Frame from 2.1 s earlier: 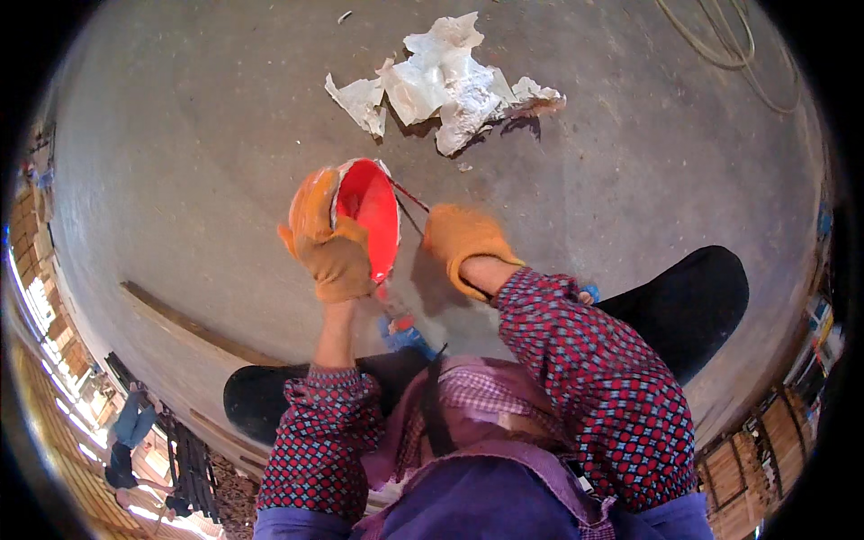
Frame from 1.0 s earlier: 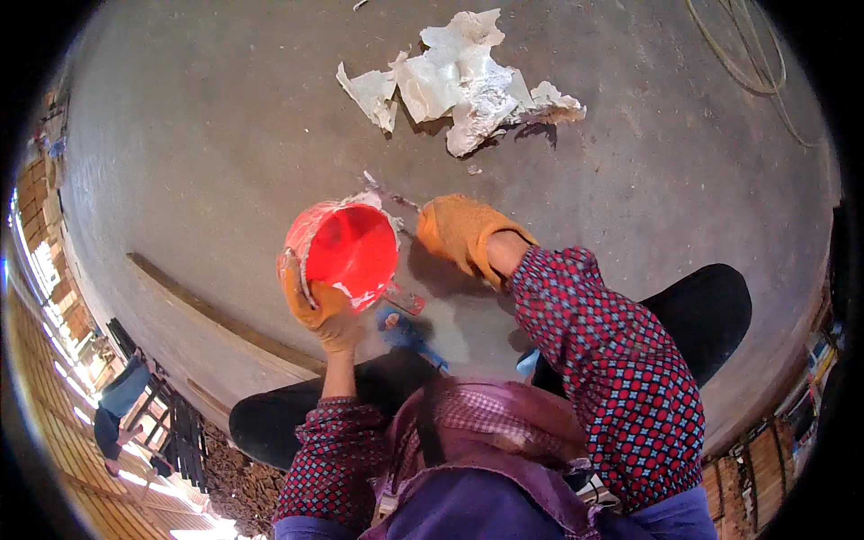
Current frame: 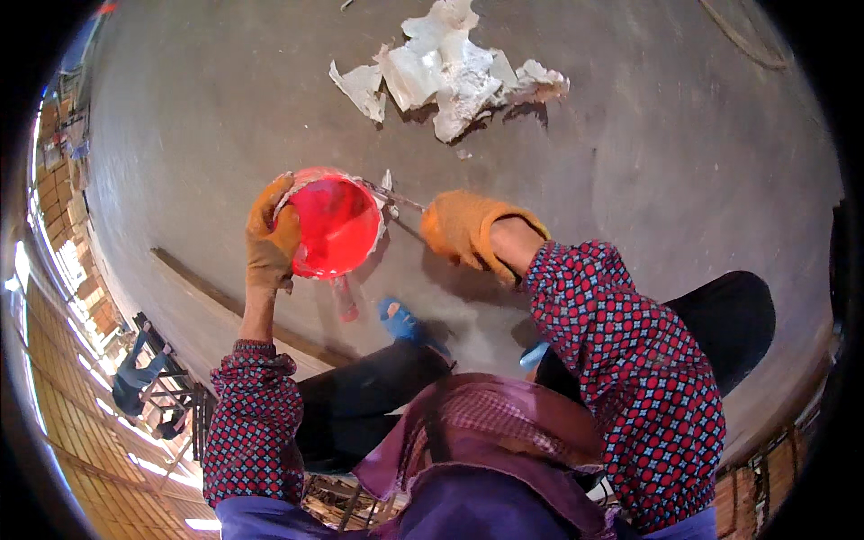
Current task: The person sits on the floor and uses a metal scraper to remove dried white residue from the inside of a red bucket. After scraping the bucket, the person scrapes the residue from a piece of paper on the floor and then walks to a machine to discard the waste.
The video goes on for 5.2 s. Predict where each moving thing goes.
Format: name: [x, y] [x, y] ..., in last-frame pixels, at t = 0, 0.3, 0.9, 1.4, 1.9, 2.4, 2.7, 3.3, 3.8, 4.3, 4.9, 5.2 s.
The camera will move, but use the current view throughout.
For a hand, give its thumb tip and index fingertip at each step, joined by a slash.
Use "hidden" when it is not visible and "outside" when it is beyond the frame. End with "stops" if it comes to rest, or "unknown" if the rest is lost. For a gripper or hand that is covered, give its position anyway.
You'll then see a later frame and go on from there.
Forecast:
red plastic bucket with handle: [328, 224] [344, 232] [337, 232] [339, 236] [343, 233] [354, 234] [347, 229] [369, 206] [380, 202] [378, 196] stops
long metal scraper: [397, 197] [417, 224] [411, 229] [409, 248] [424, 259] [421, 271] [415, 262] [448, 227] [455, 228] [460, 220] [456, 229] [452, 230]
left hand: [288, 209]/[283, 181] [308, 243]/[309, 213] [309, 253]/[310, 232] [312, 255]/[311, 233] [318, 258]/[323, 236] [339, 264]/[355, 242] [320, 232]/[332, 210] [336, 188]/[324, 159] [377, 220]/[350, 176] [386, 209]/[355, 170] [389, 216]/[357, 179] [389, 215]/[369, 181]
right hand: [447, 249]/[449, 245] [446, 267]/[453, 262] [449, 273]/[451, 268] [444, 304]/[449, 299] [455, 305]/[468, 313] [449, 314]/[447, 310] [453, 307]/[449, 299] [471, 283]/[483, 294] [480, 261]/[489, 281] [483, 254]/[492, 281] [476, 261]/[486, 287] [468, 262]/[478, 290]

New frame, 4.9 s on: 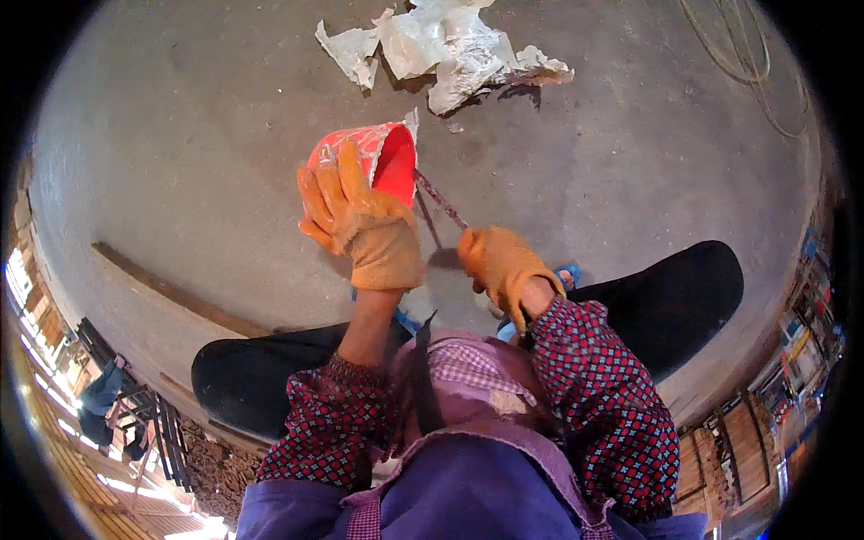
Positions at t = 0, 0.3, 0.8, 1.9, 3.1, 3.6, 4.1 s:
left hand: [382, 187]/[351, 144] [382, 186]/[363, 148] [386, 185]/[365, 147] [381, 185]/[362, 149] [379, 188]/[357, 143] [381, 185]/[359, 142] [379, 202]/[361, 161]
right hand: [464, 236]/[472, 262] [457, 237]/[465, 265] [477, 236]/[486, 267] [482, 240]/[491, 261] [481, 249]/[488, 260] [479, 250]/[489, 260] [475, 256]/[483, 260]

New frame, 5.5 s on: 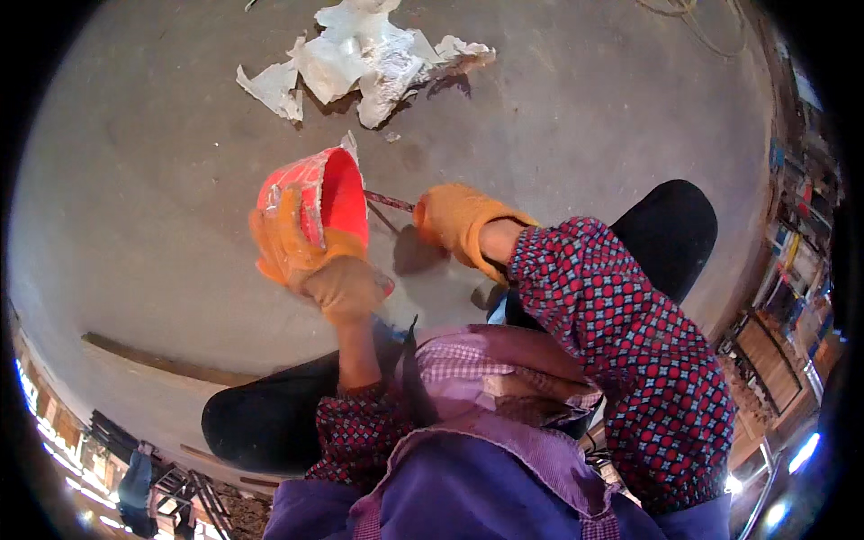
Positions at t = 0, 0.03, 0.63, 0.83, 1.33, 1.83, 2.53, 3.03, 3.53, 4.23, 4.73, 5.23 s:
red plastic bucket with handle: [319, 201] [321, 199] [322, 209] [299, 196] [274, 186] [294, 194] [273, 148] [285, 188] [281, 192] [277, 180] [279, 190] [280, 195]
long metal scraper: [391, 202] [393, 202] [388, 201] [334, 196] [364, 159] [426, 176] [397, 168] [396, 158] [370, 143] [355, 125] [365, 131] [347, 152]
left hand: [337, 216]/[295, 190] [335, 217]/[294, 191] [362, 259]/[333, 235] [283, 222]/[254, 198] [256, 161]/[249, 146] [283, 171]/[273, 154] [261, 140]/[264, 141] [273, 206]/[243, 175] [267, 200]/[231, 183] [280, 205]/[248, 168] [275, 221]/[247, 191] [280, 218]/[248, 195]
right hand: [432, 227]/[436, 226] [429, 226]/[432, 225] [411, 236]/[419, 225] [366, 214]/[374, 206] [388, 166]/[398, 185] [462, 191]/[464, 198] [450, 193]/[449, 191] [453, 179]/[454, 181] [428, 157]/[439, 159] [407, 125]/[419, 123] [419, 138]/[427, 146] [393, 166]/[401, 162]

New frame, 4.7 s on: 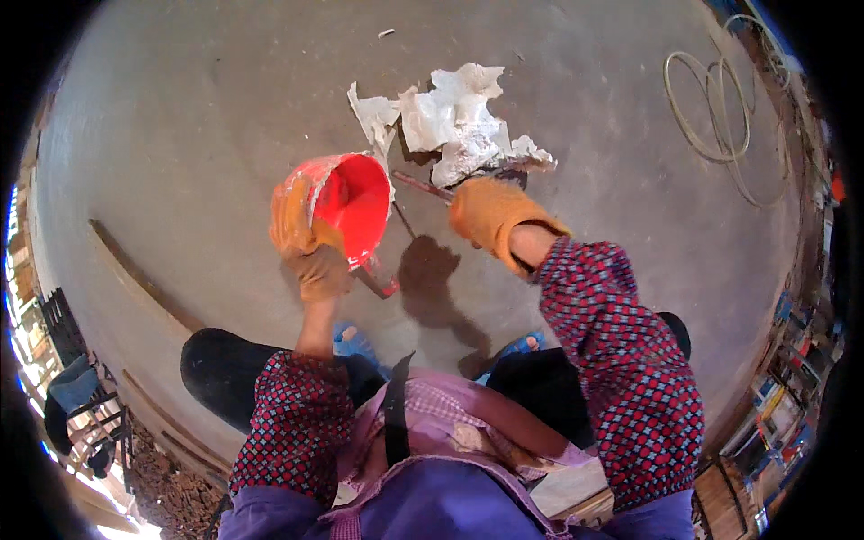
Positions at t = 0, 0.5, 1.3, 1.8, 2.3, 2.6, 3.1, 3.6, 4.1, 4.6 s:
red plastic bucket with handle: [340, 205] [339, 210] [343, 204] [344, 202] [341, 196] [339, 186] [334, 192] [322, 223] [312, 226] [320, 222]
long metal scraper: [425, 188] [403, 198] [425, 212] [426, 211] [423, 212] [419, 214] [419, 216] [416, 221] [379, 216] [434, 209]
left hand: [326, 228]/[316, 193] [330, 228]/[315, 197] [329, 213]/[311, 183] [335, 220]/[321, 189] [334, 212]/[325, 173] [354, 196]/[337, 171] [292, 220]/[306, 184] [338, 240]/[279, 206] [286, 235]/[254, 210] [292, 217]/[287, 197]
right hand: [465, 211]/[468, 219] [436, 225]/[443, 225] [464, 230]/[470, 246] [461, 229]/[473, 247] [458, 227]/[469, 250] [450, 233]/[463, 247] [453, 232]/[462, 247] [453, 239]/[462, 264] [402, 230]/[414, 236] [460, 235]/[467, 256]

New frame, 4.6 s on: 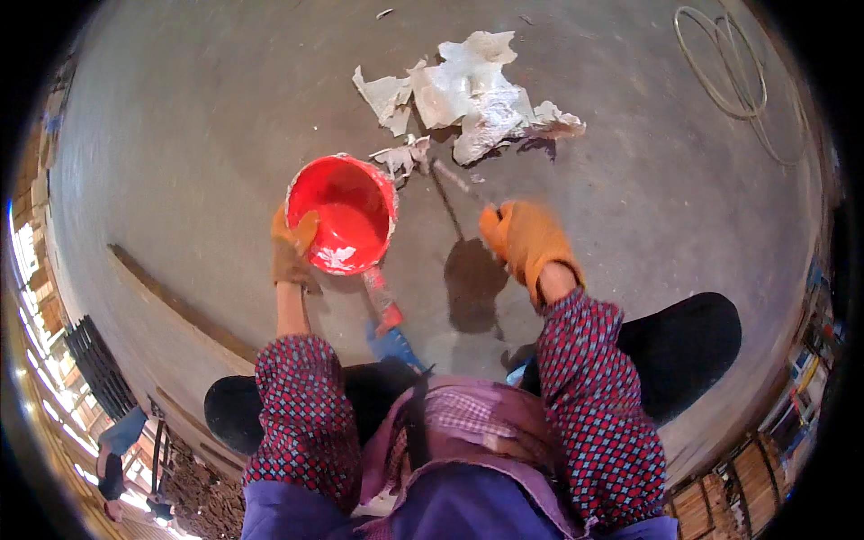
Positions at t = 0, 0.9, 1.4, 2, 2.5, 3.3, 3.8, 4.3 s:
red plastic bucket with handle: [340, 213] [330, 194] [341, 209] [347, 205] [402, 193] [359, 209] [394, 197] [420, 200]
long metal scraper: [460, 185] [450, 175] [468, 193] [377, 261] [457, 252] [431, 245] [463, 235] [452, 186]
left hand: [310, 210]/[303, 191] [351, 285]/[377, 264] [371, 264]/[393, 253] [403, 255]/[412, 258] [428, 259]/[425, 254] [406, 269]/[414, 266] [410, 263]/[393, 252] [426, 264]/[411, 254]
right hand: [490, 210]/[500, 233] [472, 201]/[478, 225] [494, 270]/[492, 254] [478, 341]/[465, 302] [536, 347]/[528, 312] [478, 275]/[465, 263] [558, 328]/[539, 308] [540, 247]/[524, 247]

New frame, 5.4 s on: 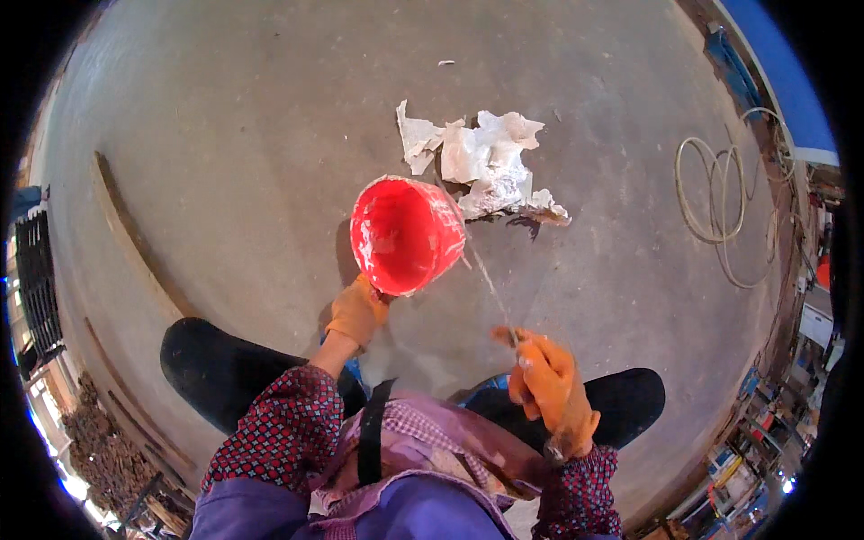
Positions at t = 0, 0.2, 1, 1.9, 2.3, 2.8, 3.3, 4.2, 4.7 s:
red plastic bucket with handle: [406, 235] [419, 239] [415, 239] [423, 217] [424, 221] [406, 218] [417, 213] [436, 202] [425, 175]
long metal scraper: [486, 277] [451, 262] [483, 246] [478, 264] [428, 277] [418, 301] [415, 285] [439, 287] [411, 232]
left hand: [385, 293]/[375, 281] [391, 291]/[381, 280] [374, 284]/[368, 271] [390, 278]/[376, 260] [400, 278]/[393, 271] [379, 284]/[380, 275] [393, 267]/[385, 264] [425, 273]/[423, 277] [425, 240]/[429, 249]
right hand: [530, 347]/[503, 341] [493, 330]/[477, 323] [497, 301]/[483, 297] [529, 356]/[515, 341] [479, 315]/[466, 320] [472, 337]/[458, 343] [452, 327]/[437, 327] [474, 320]/[465, 326] [446, 292]/[449, 306]

